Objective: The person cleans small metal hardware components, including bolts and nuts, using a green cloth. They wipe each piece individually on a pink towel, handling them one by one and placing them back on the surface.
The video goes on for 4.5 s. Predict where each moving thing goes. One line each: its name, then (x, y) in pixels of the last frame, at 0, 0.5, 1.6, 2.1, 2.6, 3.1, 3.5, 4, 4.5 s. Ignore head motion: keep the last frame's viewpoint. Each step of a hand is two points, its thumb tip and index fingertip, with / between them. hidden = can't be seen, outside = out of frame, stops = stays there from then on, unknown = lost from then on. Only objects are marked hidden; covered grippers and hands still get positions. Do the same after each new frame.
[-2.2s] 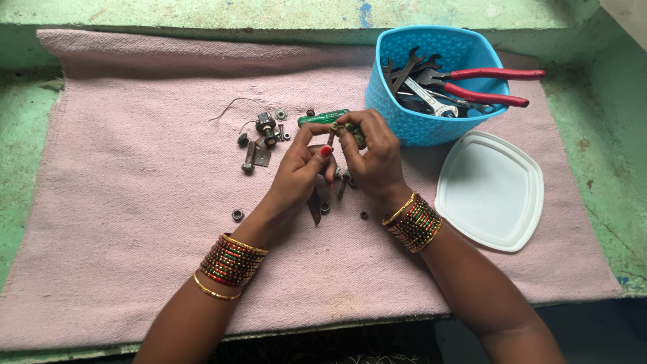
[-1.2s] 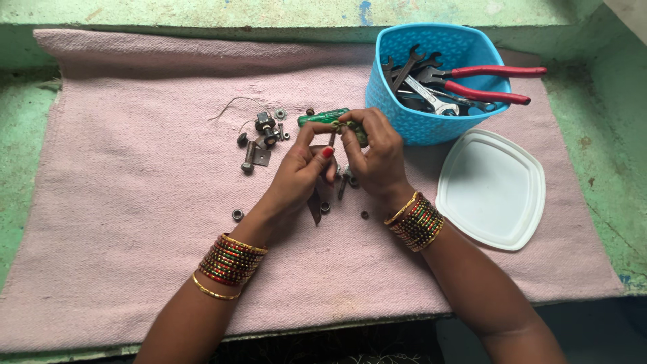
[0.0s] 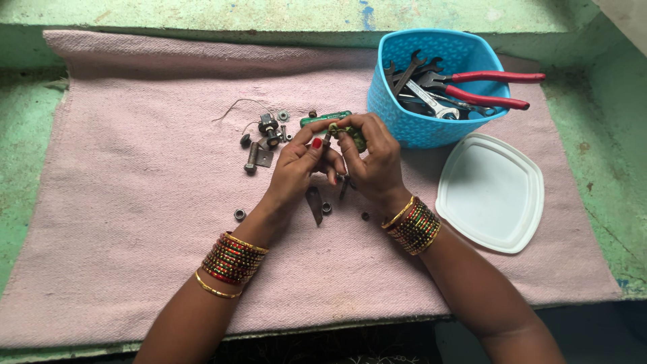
left hand: (323, 139)/(340, 123) (323, 141)/(333, 118) (327, 145)/(331, 122) (325, 141)/(327, 115) (324, 141)/(328, 118) (334, 151)/(338, 118) (329, 149)/(334, 117) (329, 147)/(336, 120) (328, 149)/(336, 122)
right hand: (343, 133)/(345, 124) (331, 145)/(332, 136) (330, 142)/(332, 132) (329, 144)/(331, 134) (330, 144)/(332, 134) (344, 131)/(345, 124) (339, 135)/(340, 127) stops

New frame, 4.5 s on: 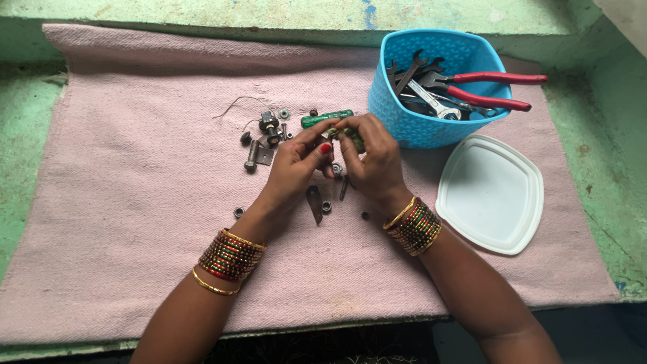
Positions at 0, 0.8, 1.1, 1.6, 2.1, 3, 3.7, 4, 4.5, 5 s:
green cloth: (349, 136) (340, 143) (352, 135) (347, 141) (332, 135) (336, 141) (348, 153) (340, 127) (330, 148) (342, 154)
long metal bolt: (331, 143) (323, 135) (331, 139) (316, 124) (315, 137) hidden (330, 141) hidden hidden hidden
left hand: (330, 148)/(338, 122) (321, 138)/(330, 111) (330, 144)/(341, 116) (321, 137)/(318, 107) (328, 141)/(314, 143) (322, 144)/(323, 151) (325, 143)/(322, 142) (312, 131)/(307, 141) (320, 146)/(320, 147) (329, 148)/(324, 144)
right hand: (342, 135)/(342, 128) (332, 144)/(334, 134) (345, 132)/(345, 124) (336, 140)/(339, 132) (334, 141)/(331, 127) (324, 146)/(328, 129) (349, 130)/(345, 145) (334, 140)/(338, 110) (334, 138)/(332, 151) (346, 143)/(333, 158)

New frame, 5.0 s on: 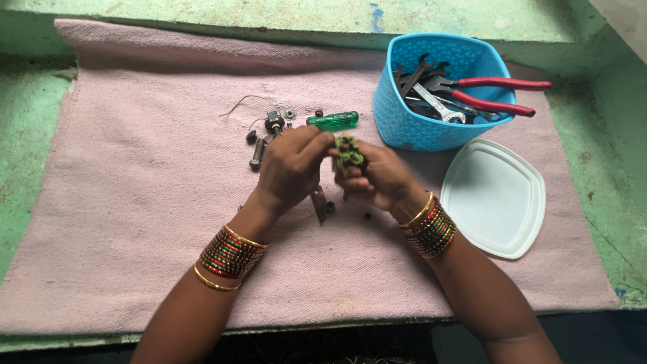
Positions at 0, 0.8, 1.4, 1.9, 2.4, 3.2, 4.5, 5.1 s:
green cloth: (348, 154) (338, 134) (347, 152) (338, 127) (344, 125) (361, 136) (334, 146) (341, 125)
left hand: (335, 147)/(330, 142) (328, 139)/(327, 148) (333, 147)/(329, 144) (314, 128)/(320, 147) (340, 148)/(338, 153) (322, 131)/(315, 136) (319, 131)/(322, 139) (336, 149)/(337, 116)
right hand: (352, 142)/(339, 157) (332, 139)/(340, 131) (354, 132)/(341, 155) (339, 139)/(338, 130) (349, 132)/(354, 143) (370, 125)/(361, 144) (339, 140)/(330, 143) (345, 132)/(346, 118)

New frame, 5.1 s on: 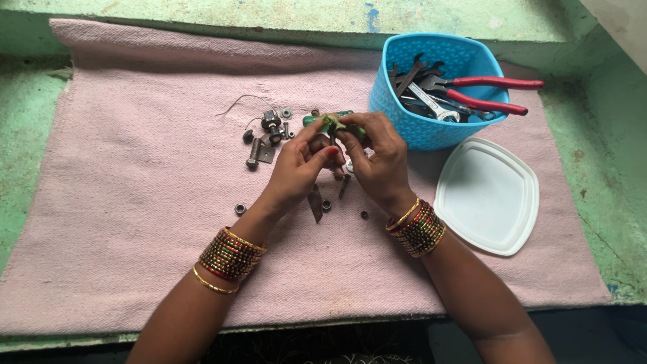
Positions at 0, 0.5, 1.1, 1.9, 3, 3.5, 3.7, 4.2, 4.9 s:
green cloth: (339, 126) (318, 135) (314, 143) (323, 134) (319, 153) (318, 140) (330, 127) (346, 153) (420, 118)
long metal bolt: (332, 139) hidden hidden hidden (313, 123) (314, 123) (323, 138) (331, 134) hidden
left hand: (334, 150)/(334, 117) (324, 145)/(328, 115) (320, 143)/(326, 112) (329, 151)/(332, 115) (318, 142)/(321, 108) (321, 141)/(323, 109) (329, 148)/(330, 116) (327, 154)/(337, 119) (303, 142)/(320, 120)
right hand: (343, 134)/(344, 119) (334, 146)/(328, 135) (334, 147)/(330, 140) (338, 139)/(335, 130) (334, 151)/(331, 144) (333, 148)/(330, 140) (346, 134)/(342, 125) (336, 147)/(334, 148) (394, 101)/(411, 92)

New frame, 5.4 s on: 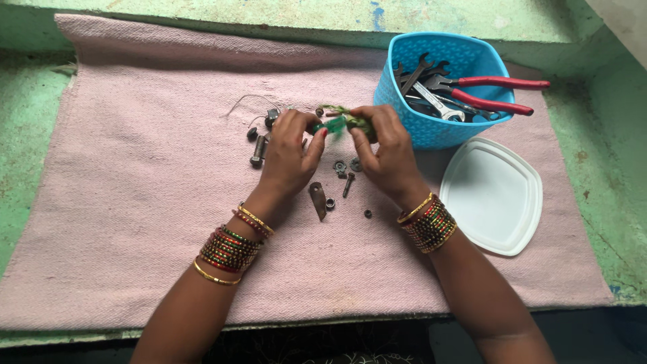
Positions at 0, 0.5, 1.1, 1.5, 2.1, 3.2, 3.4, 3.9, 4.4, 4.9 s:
green cloth: (356, 121) (308, 150) (305, 166) (307, 177) (326, 145) (332, 140) (309, 173) (325, 146) (335, 138) (336, 138)
translucent green screwdriver handle: (331, 126) (303, 153) (297, 150) (295, 149) (314, 153) (318, 150) (305, 144) (310, 153) (317, 157) (316, 159)
left hand: (322, 131)/(317, 126) (288, 117)/(305, 133) (282, 114)/(303, 139) (276, 115)/(298, 134) (304, 121)/(331, 115) (316, 127)/(336, 123) (301, 123)/(322, 122) (308, 126)/(327, 128) (314, 129)/(326, 132) (314, 133)/(322, 135)
right hand: (353, 131)/(353, 113) (315, 170)/(309, 145) (312, 179)/(304, 156) (312, 186)/(306, 169) (329, 159)/(330, 142) (332, 152)/(335, 134) (313, 182)/(313, 164) (324, 160)/(328, 147) (333, 151)/(339, 136) (334, 151)/(339, 135)

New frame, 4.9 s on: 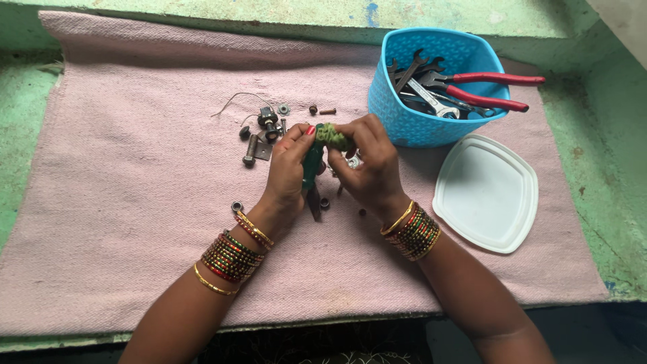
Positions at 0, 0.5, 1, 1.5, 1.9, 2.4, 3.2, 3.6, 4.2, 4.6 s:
green cloth: (333, 136) (313, 152) (307, 168) (309, 163) (326, 140) (327, 138) (306, 169) (313, 161) (333, 136) (303, 179)
translucent green screwdriver handle: (312, 158) (304, 153) (301, 147) (301, 147) (310, 155) (310, 155) (299, 147) (305, 150) (312, 164) (293, 148)
left hand: (309, 131)/(318, 133) (302, 127)/(304, 132) (295, 123)/(300, 127) (294, 121)/(305, 127) (305, 128)/(316, 134) (304, 127)/(317, 137) (292, 120)/(310, 133) (297, 122)/(317, 138) (309, 124)/(329, 140) (289, 115)/(309, 125)
right hand: (331, 150)/(335, 133) (316, 165)/(320, 150) (310, 178)/(311, 163) (313, 175)/(316, 159) (328, 153)/(333, 139) (326, 152)/(332, 139) (308, 180)/(311, 164) (314, 174)/(318, 159) (330, 148)/(338, 131) (307, 188)/(311, 174)

